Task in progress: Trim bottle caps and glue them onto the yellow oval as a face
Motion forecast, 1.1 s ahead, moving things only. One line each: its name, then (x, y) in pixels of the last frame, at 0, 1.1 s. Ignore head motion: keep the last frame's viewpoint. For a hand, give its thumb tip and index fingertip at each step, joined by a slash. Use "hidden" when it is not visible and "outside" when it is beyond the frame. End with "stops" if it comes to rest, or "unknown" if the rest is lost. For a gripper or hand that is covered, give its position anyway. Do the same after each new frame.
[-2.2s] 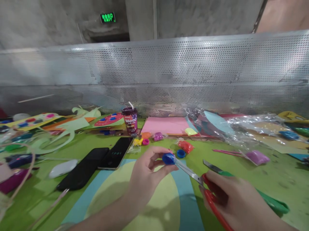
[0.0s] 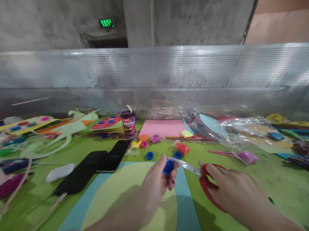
red-handled scissors: (200, 173) (204, 204)
blue bottle cap with pink clay: (168, 167) (164, 160)
left hand: (166, 153)/(173, 167) (164, 154)/(170, 155)
right hand: (210, 174)/(210, 177) (212, 197)/(209, 197)

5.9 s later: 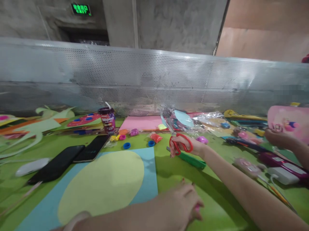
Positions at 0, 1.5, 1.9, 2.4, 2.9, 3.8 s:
red-handled scissors: (177, 140) (161, 153) (161, 154) (161, 153) (161, 155) (160, 157)
blue bottle cap with pink clay: (197, 209) (138, 144) stops
left hand: (197, 222)/(204, 217) (141, 147)/(140, 140) (140, 147)/(139, 140) stops
right hand: (171, 137)/(172, 149) (164, 152)/(165, 153) (164, 154)/(164, 158) (164, 154)/(165, 157) (164, 155)/(165, 160) (165, 160)/(163, 162)

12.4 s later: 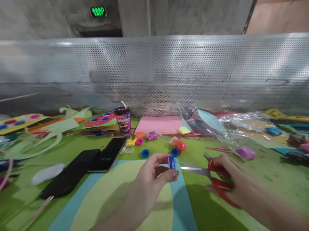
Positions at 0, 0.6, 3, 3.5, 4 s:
red-handled scissors: hidden (208, 179) hidden (203, 191) (207, 186)
blue bottle cap with pink clay: (171, 163) (174, 170) hidden (171, 171) (173, 172)
left hand: (176, 168)/(172, 158) (181, 176)/(175, 163) unknown

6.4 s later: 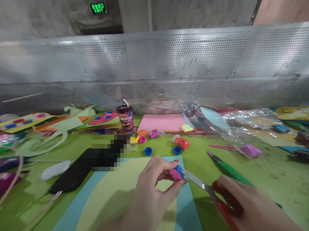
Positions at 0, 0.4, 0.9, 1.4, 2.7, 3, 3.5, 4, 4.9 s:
right hand: (221, 197)/(219, 201) (211, 201)/(221, 214) (219, 199)/(220, 207) (219, 195)/(220, 200) (214, 205)/(223, 209) (221, 202)/(222, 207) (213, 204)/(220, 211) (216, 195)/(217, 201) (219, 201)/(221, 212)

